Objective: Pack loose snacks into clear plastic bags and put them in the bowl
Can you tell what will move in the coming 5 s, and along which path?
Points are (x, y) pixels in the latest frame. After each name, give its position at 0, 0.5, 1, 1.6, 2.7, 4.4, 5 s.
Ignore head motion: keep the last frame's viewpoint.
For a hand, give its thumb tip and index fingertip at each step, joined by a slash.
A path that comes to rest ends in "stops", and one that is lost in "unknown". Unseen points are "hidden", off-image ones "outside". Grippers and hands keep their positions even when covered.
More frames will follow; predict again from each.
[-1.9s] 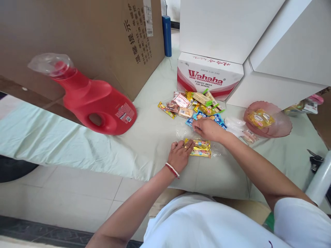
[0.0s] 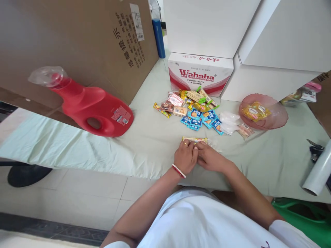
yellow snack bar packets: (194, 142) (196, 145) (196, 145) (195, 145) (191, 143) (261, 121) (265, 121)
clear plastic bag: (199, 143) (201, 145) (203, 147) (199, 145) (194, 142) (261, 120) (265, 121)
left hand: (195, 147)/(196, 145) (193, 151)/(195, 141) (193, 152)/(197, 142) (195, 152)/(198, 144) (192, 144)/(190, 144) (168, 163)/(170, 160) (167, 164)/(171, 162)
right hand: (194, 159)/(190, 158) (218, 137)/(222, 134) (221, 148)/(223, 145) (207, 140)/(204, 139) (197, 144)/(195, 138) (261, 111)/(263, 108) (237, 109)/(236, 112)

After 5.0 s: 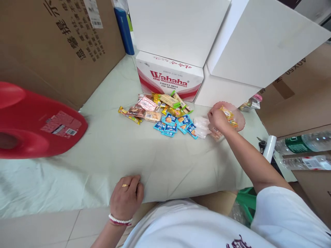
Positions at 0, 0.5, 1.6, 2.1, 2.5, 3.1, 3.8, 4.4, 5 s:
clear plastic bag: hidden (201, 129) (175, 161) (166, 162) (174, 156) (165, 166) (171, 170) (170, 169) (180, 163)
left hand: (138, 181)/(142, 178) (143, 179)/(146, 179) (161, 161)/(157, 163) (154, 167)/(148, 166) (169, 162)/(166, 160) (131, 173)/(126, 175) (163, 159)/(157, 169) (144, 164)/(143, 158) (159, 162)/(155, 148)
right hand: (209, 115)/(208, 117) (206, 130)/(205, 129) (200, 153)/(200, 154) (174, 167)/(176, 166) (176, 169)/(178, 168) (192, 167)/(193, 168) (178, 154)/(179, 157) (189, 147)/(188, 147) (201, 146)/(200, 144)

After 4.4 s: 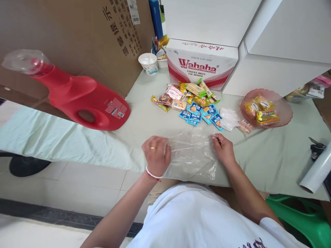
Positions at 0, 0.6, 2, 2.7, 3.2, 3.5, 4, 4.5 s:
clear plastic bag: (192, 154) (202, 152) (196, 150) (196, 151) (193, 139) (192, 138) (191, 140) (199, 140)
yellow wrapped cake: (200, 101) (200, 101) (191, 141) (194, 143) (194, 143) (194, 143) (189, 141) (193, 140)
left hand: (170, 145)/(169, 140) (182, 146)/(180, 134) (181, 153)/(175, 139) (177, 179)/(182, 157) (172, 137)/(169, 147) (173, 136)/(166, 129) (168, 136)/(169, 136) (192, 143)/(194, 140)
right hand: (213, 137)/(211, 138) (226, 138)/(225, 136) (196, 147)/(191, 141) (218, 166)/(214, 168) (213, 135)/(215, 138) (194, 125)/(194, 117) (196, 152)/(185, 150) (208, 142)/(206, 134)

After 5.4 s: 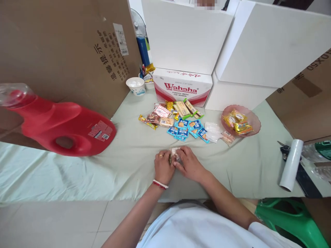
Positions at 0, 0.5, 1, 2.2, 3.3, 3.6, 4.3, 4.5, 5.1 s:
clear plastic bag: (175, 155) (213, 135) hidden hidden hidden hidden hidden hidden hidden
yellow wrapped cake: (173, 157) (213, 135) hidden hidden hidden hidden hidden hidden hidden
left hand: (173, 156)/(172, 154) (181, 162)/(182, 157) (162, 175)/(164, 172) (186, 155)/(183, 158) (188, 158)/(186, 161) (179, 159)/(176, 161) (187, 160)/(186, 160) (183, 159)/(187, 161) (163, 148)/(169, 147)
right hand: (176, 163)/(175, 154) (218, 137)/(220, 129) unknown

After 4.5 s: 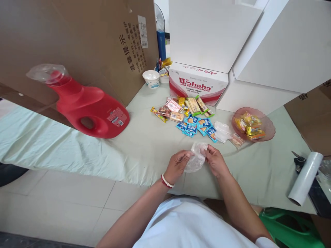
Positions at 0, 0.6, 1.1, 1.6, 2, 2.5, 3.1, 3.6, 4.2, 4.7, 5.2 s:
clear plastic bag: (196, 157) (192, 157) (188, 159) (190, 160) (187, 160) (184, 152) (186, 153) (186, 152) (184, 154) (191, 157) (187, 151)
left hand: (190, 153)/(194, 156) (171, 140)/(176, 141) (179, 137)/(178, 135) (191, 154)/(193, 154) (202, 167)/(195, 160) (187, 165)/(191, 161) (177, 167)/(184, 168) (179, 173)/(185, 174) (184, 182)/(187, 184) (184, 162)/(188, 151) (175, 162)/(180, 152)
right hand: (204, 147)/(202, 148) (220, 160)/(219, 157) (196, 151)/(197, 153) (198, 150)/(197, 151) (199, 148)/(200, 149) (200, 155)/(200, 157) (202, 157)/(205, 162) (202, 174)/(200, 173) (198, 174)/(198, 178) (221, 165)/(223, 166) (202, 150)/(202, 150)

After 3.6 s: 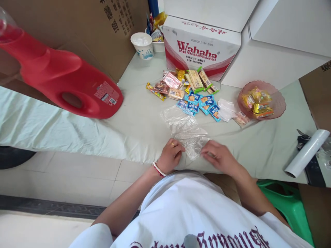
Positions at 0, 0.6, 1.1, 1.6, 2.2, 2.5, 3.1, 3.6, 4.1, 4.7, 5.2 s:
clear plastic bag: (186, 131) (185, 133) (191, 136) (187, 131) (189, 145) stops
clear-wrapped cracker pack: (176, 94) (176, 94) (176, 94) (176, 94) (176, 94) (183, 92) (199, 125) (185, 127) (185, 127) (185, 127) hidden
blue biscuit packet: hidden hidden hidden (191, 109) (191, 109) (191, 109) (191, 109) (189, 111) (197, 119) (187, 140) (189, 134)
left hand: (179, 151)/(186, 152) (185, 160)/(188, 161) (184, 141)/(188, 131) (176, 142)/(180, 132) (182, 136)/(185, 127) (183, 138)/(184, 127) (176, 138)/(174, 125) (170, 141)/(171, 130) (169, 141)/(171, 130) unknown
right hand: (203, 152)/(200, 152) (199, 152)/(199, 155) (223, 143)/(224, 144) (203, 129)/(202, 129) (183, 100)/(184, 90) (183, 103)/(186, 92) (201, 135)/(202, 124) (186, 100)/(193, 96) (203, 111)/(204, 118) (189, 146)/(182, 129) (187, 131)/(185, 126)

